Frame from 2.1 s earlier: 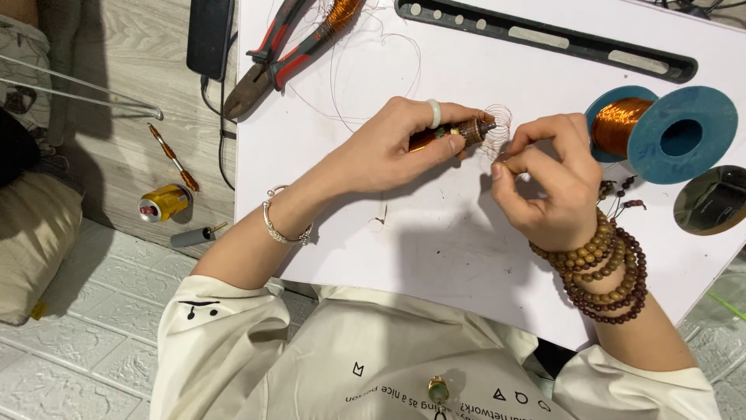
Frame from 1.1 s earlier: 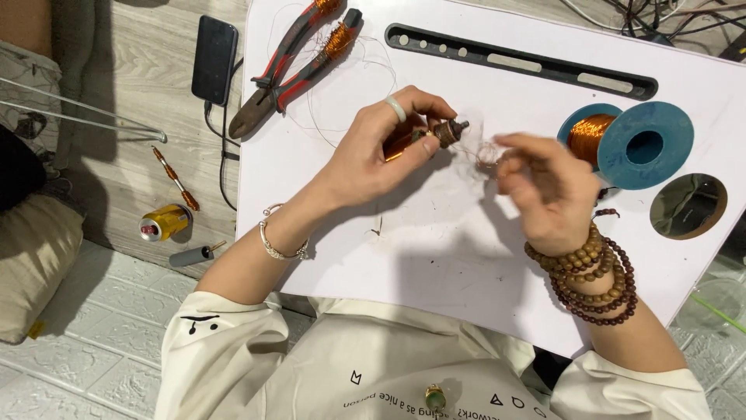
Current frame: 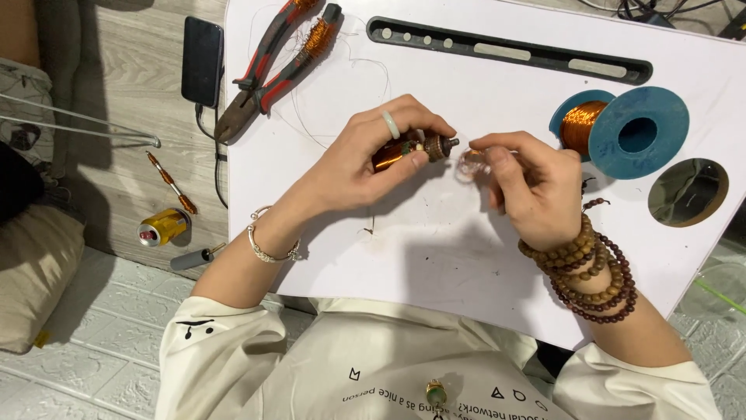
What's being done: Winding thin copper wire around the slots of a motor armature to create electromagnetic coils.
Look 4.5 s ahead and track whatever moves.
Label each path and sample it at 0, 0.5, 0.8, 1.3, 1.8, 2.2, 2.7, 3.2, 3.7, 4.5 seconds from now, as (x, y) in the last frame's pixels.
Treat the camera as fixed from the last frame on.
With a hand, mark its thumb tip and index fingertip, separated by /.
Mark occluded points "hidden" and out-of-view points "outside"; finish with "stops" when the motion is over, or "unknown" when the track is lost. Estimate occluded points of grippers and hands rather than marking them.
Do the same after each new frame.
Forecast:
copper-wound motor armature: (396, 154) (394, 148) (390, 139) (395, 140) (381, 148) stops
tangled coil of thin copper wire: (471, 166) (458, 177) (467, 184) (482, 181) (467, 184) (474, 180) (476, 171) (470, 170) (473, 179) (463, 224)
left hand: (427, 159)/(447, 134) (419, 155)/(442, 130) (417, 144)/(438, 117) (428, 142)/(442, 120) (445, 174)/(462, 154) (448, 185)/(455, 175) (466, 199)/(462, 187) (461, 194)/(461, 183) (447, 192)/(451, 184) (445, 240)/(449, 241)
right hand: (492, 152)/(476, 143) (452, 195)/(452, 158) (458, 197)/(449, 172) (468, 193)/(467, 168) (481, 187)/(480, 171) (476, 184)/(474, 159) (494, 172)/(495, 156) (490, 185)/(496, 162) (467, 197)/(473, 161) (455, 225)/(452, 200)

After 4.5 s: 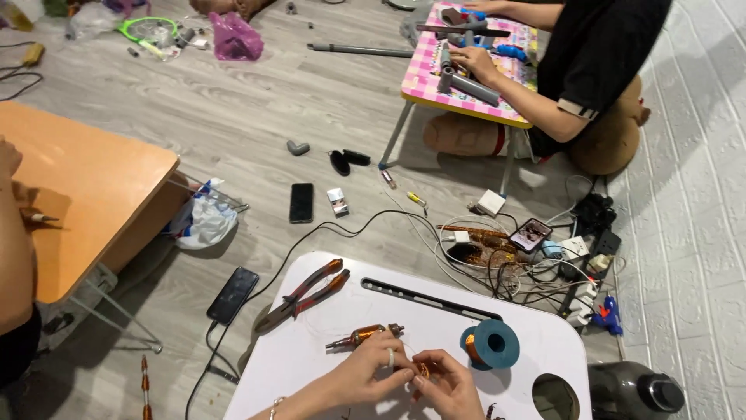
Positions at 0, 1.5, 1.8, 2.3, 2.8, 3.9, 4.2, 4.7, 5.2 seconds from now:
tangled coil of thin copper wire: (422, 370) (442, 403) (439, 381) (435, 362) (436, 353) (430, 348) (430, 347) (428, 346) (425, 339)
left hand: (410, 370)/(412, 376) (407, 389)/(412, 382) (409, 360)/(415, 347) (410, 346)/(410, 337) (407, 344)/(408, 336) (406, 340)/(413, 343) (406, 341)/(412, 339) stops
right hand: (416, 377)/(414, 358) outside/(423, 393) (437, 404)/(432, 366) (429, 381)/(430, 347) (432, 370)/(431, 341) (425, 362)/(426, 342) (426, 362)/(427, 341) (425, 355)/(427, 335) (424, 347)/(427, 329)

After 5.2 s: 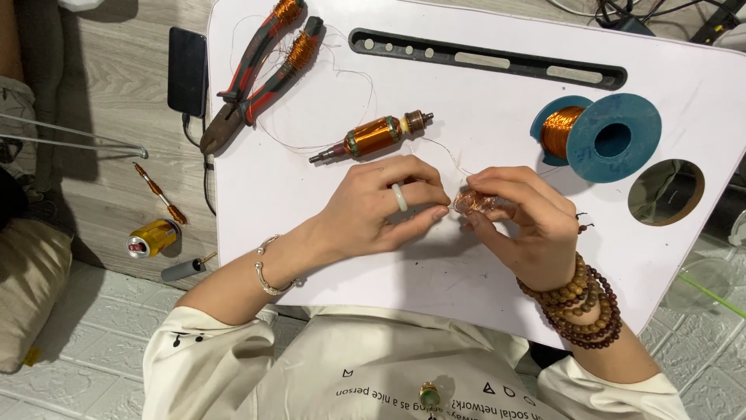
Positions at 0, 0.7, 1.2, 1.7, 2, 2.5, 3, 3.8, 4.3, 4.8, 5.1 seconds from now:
left hand: (442, 210)/(450, 202) (450, 216)/(447, 211) (450, 219)/(464, 191) (451, 217)/(465, 193) (449, 215)/(462, 192) (443, 210)/(456, 197) (441, 205)/(453, 201) (443, 214)/(449, 211) (448, 213)/(458, 209) (451, 209)/(458, 207) (449, 207)/(463, 190)
right hand: (471, 209)/(475, 185) (463, 215)/(469, 201) (460, 227)/(469, 206) (459, 227)/(475, 200) (468, 222)/(480, 197) (475, 217)/(491, 194) (480, 216)/(493, 191) (461, 226)/(483, 198) (453, 225)/(469, 197) (463, 220)/(476, 197) (465, 223)/(477, 199)

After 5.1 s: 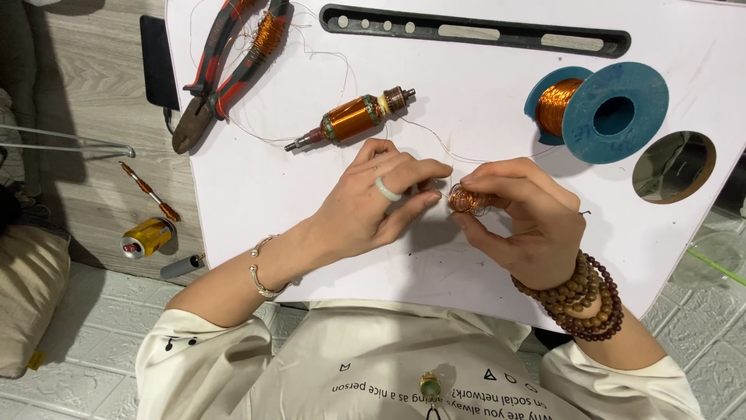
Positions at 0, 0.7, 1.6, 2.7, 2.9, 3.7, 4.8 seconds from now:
left hand: (437, 193)/(451, 174) (440, 204)/(452, 193) (443, 204)/(445, 196) (441, 205)/(446, 198) (440, 203)/(447, 198) (439, 198)/(449, 185) (437, 196)/(444, 188)
right hand: (457, 208)/(468, 182) (467, 215)/(477, 183) (461, 219)/(469, 186) (478, 197)/(477, 182) (481, 187)/(481, 174) (464, 204)/(470, 174) (459, 197)/(471, 160)

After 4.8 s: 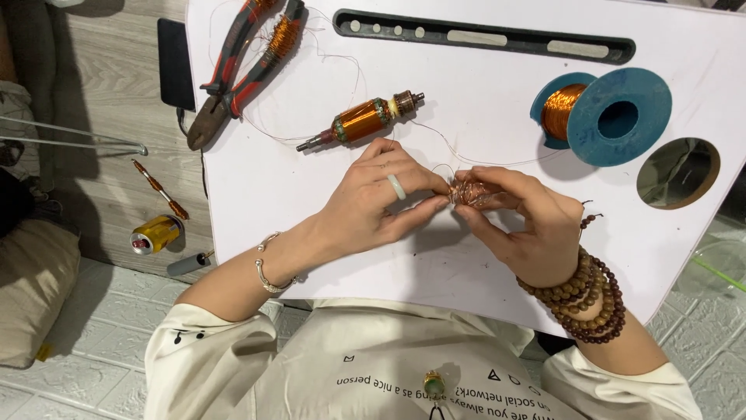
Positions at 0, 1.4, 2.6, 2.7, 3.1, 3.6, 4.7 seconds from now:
tangled coil of thin copper wire: (467, 192) (443, 226) (460, 221) (461, 221) (460, 221) (454, 217) (454, 222)
left hand: (444, 199)/(451, 192) (432, 264)/(445, 238) (444, 210)/(448, 183) (443, 209)/(441, 188) (450, 222)/(444, 214) (439, 208)/(436, 209) (438, 211)/(440, 209)
right hand: (465, 201)/(478, 165) (451, 235)/(454, 203) (475, 204)/(473, 202) (477, 204)/(474, 203) (478, 202)/(473, 203) (483, 204)/(481, 205) (482, 216)/(478, 215)

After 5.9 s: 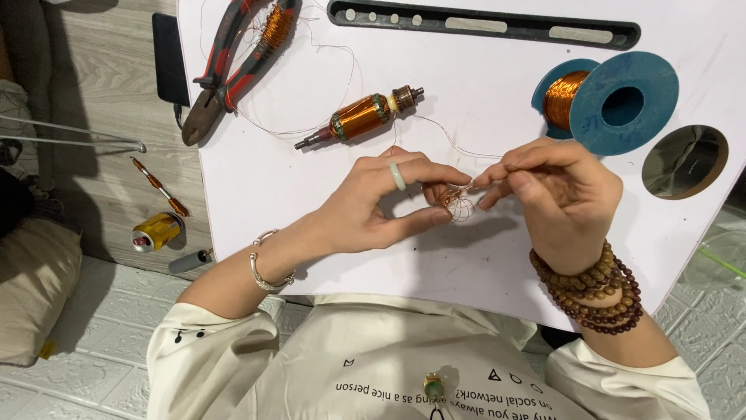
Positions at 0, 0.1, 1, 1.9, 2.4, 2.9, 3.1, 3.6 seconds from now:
tangled coil of thin copper wire: (455, 201) (451, 198) (453, 196) (474, 191) (473, 185) (464, 201) (461, 205) (461, 222)
left hand: (448, 226)/(464, 187) (446, 220)/(462, 187) (446, 228)/(454, 188) (443, 212)/(440, 187) (433, 187)/(449, 169) (450, 226)/(459, 183) (445, 209)/(453, 188) (444, 217)/(455, 211)
right hand: (512, 176)/(518, 163) (518, 175)/(523, 160) (458, 219)/(470, 181) (469, 212)/(487, 175) (474, 208)/(500, 181) (458, 216)/(474, 183) (460, 227)/(474, 187) (476, 207)/(472, 196)

